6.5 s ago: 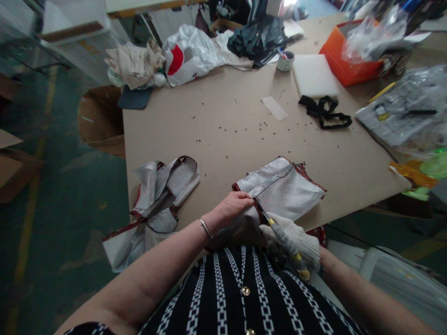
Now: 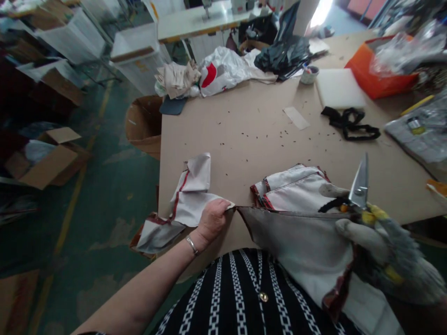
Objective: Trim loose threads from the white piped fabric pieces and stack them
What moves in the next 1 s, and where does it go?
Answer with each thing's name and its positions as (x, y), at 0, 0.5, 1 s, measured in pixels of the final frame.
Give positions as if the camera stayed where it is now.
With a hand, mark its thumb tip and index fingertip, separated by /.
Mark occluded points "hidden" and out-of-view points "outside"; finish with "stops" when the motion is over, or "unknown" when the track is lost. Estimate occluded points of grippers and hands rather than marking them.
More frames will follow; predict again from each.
yellow-handled scissors: (366, 212) (382, 178) hidden
white piped fabric piece: (300, 247) (325, 209) (316, 202)
white piped fabric piece: (196, 207) (261, 230) (260, 227)
left hand: (230, 208)/(233, 208) (272, 208)/(267, 216) (274, 201)/(273, 203)
right hand: (347, 247)/(343, 224) (366, 173)/(379, 161) unknown

